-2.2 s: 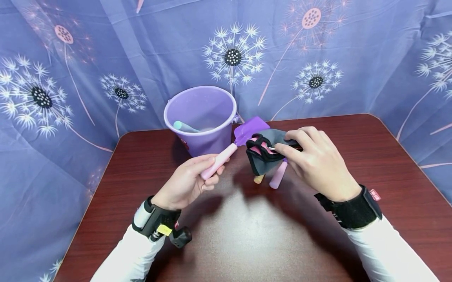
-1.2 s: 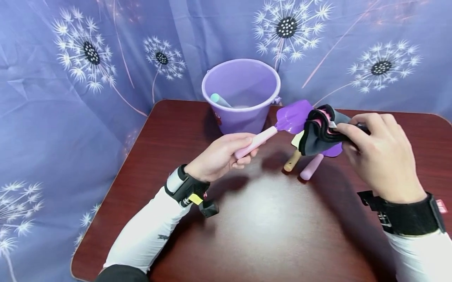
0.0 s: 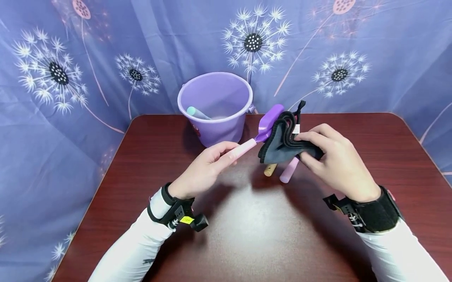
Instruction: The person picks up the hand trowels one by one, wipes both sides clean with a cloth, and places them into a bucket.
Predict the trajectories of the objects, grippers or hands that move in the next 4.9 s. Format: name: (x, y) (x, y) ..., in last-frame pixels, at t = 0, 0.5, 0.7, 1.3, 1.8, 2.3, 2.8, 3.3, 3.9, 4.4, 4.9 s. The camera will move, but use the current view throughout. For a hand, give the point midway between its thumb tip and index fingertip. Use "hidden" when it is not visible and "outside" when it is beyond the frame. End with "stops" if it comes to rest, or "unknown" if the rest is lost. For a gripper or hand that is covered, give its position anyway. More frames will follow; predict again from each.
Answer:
purple trowel with pink handle: (256, 140) (257, 140) (257, 140) (252, 146) (259, 144) (260, 145) (261, 147) (261, 148) (255, 139) (247, 127) (228, 103)
folded gray and pink cloth: (286, 141) (282, 143) (281, 144) (284, 143) (294, 138) (303, 131) (307, 125) (303, 124) (286, 140) (274, 152) (275, 156)
left hand: (244, 153) (245, 154) (246, 153) (246, 155) (245, 158) (244, 158) (246, 159) (245, 160) (239, 153) (231, 143) (215, 116)
right hand: (303, 145) (297, 149) (295, 151) (298, 148) (303, 141) (314, 134) (322, 129) (323, 127) (301, 140) (291, 151) (294, 153)

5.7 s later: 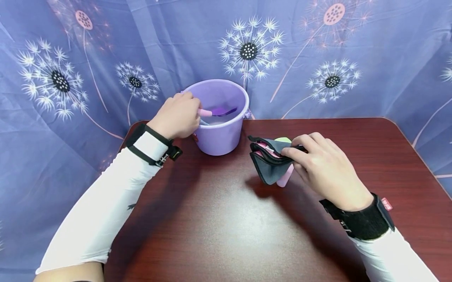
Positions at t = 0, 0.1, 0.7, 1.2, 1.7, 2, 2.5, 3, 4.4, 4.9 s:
purple trowel with pink handle: (213, 113) (213, 115) (209, 121) stops
folded gray and pink cloth: (271, 158) (271, 158) (273, 158) (276, 154) (284, 143) (292, 134) (304, 131) (305, 132) (289, 140) (276, 149)
green trowel with wooden handle: (282, 140) (282, 140) (282, 140) (282, 140) (282, 140) (282, 140) (282, 140) (277, 157) (264, 145) (258, 150)
left hand: (198, 113) (200, 114) (209, 122) (207, 115) (221, 104) (242, 129) (261, 156) (273, 167) (256, 150) (250, 154)
right hand: (290, 155) (290, 155) (293, 154) (297, 152) (308, 145) (314, 140) (324, 137) (324, 137) (310, 142) (295, 149)

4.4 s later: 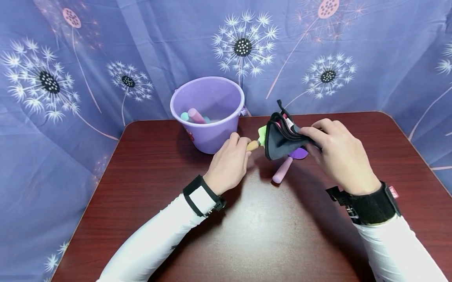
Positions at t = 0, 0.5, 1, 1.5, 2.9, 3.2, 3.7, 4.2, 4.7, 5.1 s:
folded gray and pink cloth: (285, 137) (272, 147) (265, 150) (267, 149) (288, 127) (280, 132) (266, 145) (266, 149) (269, 147) (270, 145)
green trowel with wooden handle: (259, 143) (252, 149) (244, 151) (245, 152) (245, 136) (246, 136) (246, 138) (246, 138) (247, 142) (248, 144)
left hand: (251, 148) (246, 153) (237, 153) (237, 154) (235, 144) (238, 146) (238, 147) stops
right hand: (306, 139) (290, 146) (281, 149) (285, 147) (304, 135) (296, 140) (283, 150) (280, 151) (284, 147) (286, 144)

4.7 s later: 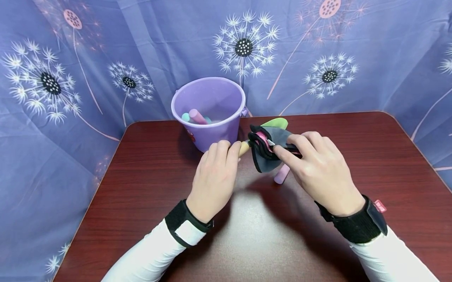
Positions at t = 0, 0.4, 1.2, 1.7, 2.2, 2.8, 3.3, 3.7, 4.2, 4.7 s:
folded gray and pink cloth: (270, 147) (271, 145) (282, 134) (284, 133) (277, 139) (267, 149) (264, 155) (267, 151) (271, 146) (275, 142)
right hand: (286, 147) (288, 144) (302, 138) (303, 139) (295, 143) (280, 152) (278, 153) (281, 150) (286, 145) (292, 140)

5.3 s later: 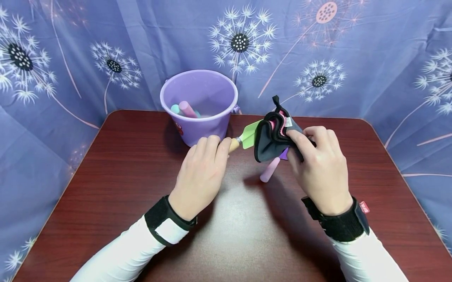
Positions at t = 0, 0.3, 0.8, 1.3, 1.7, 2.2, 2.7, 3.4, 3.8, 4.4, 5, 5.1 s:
folded gray and pink cloth: (277, 136) (278, 135) (272, 139) (262, 146) (259, 151) (262, 149) (265, 147) (264, 147) (266, 143) (281, 132) (287, 128) (287, 128)
green trowel with wooden handle: (242, 139) (241, 138) (240, 137) (240, 137) (240, 138) (241, 141) (240, 148) (244, 158) (244, 155) (243, 145) (240, 138) (238, 136)
left hand: (229, 145) (228, 144) (228, 144) (229, 144) (229, 144) (230, 145) (233, 151) (230, 157) (230, 156) (229, 148) (228, 144) (228, 143)
right hand: (296, 136) (297, 136) (290, 141) (279, 150) (272, 153) (275, 149) (278, 145) (277, 144) (282, 142) (301, 131) (307, 129) (306, 130)

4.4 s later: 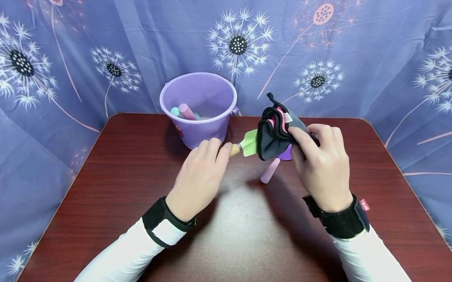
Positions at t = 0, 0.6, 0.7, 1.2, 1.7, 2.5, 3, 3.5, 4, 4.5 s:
folded gray and pink cloth: (279, 132) (285, 129) (285, 129) (278, 132) (265, 142) (259, 150) (262, 151) (275, 142) (284, 136) (289, 132)
green trowel with wooden handle: (242, 146) (239, 139) (237, 137) (234, 135) (237, 142) (234, 153) (239, 155) (248, 152) stops
left hand: (228, 149) (227, 145) (226, 144) (224, 145) (230, 153) (235, 157) stops
right hand: (299, 132) (305, 130) (304, 130) (295, 135) (282, 145) (275, 151) (280, 146) (290, 139) (302, 135) (306, 132)

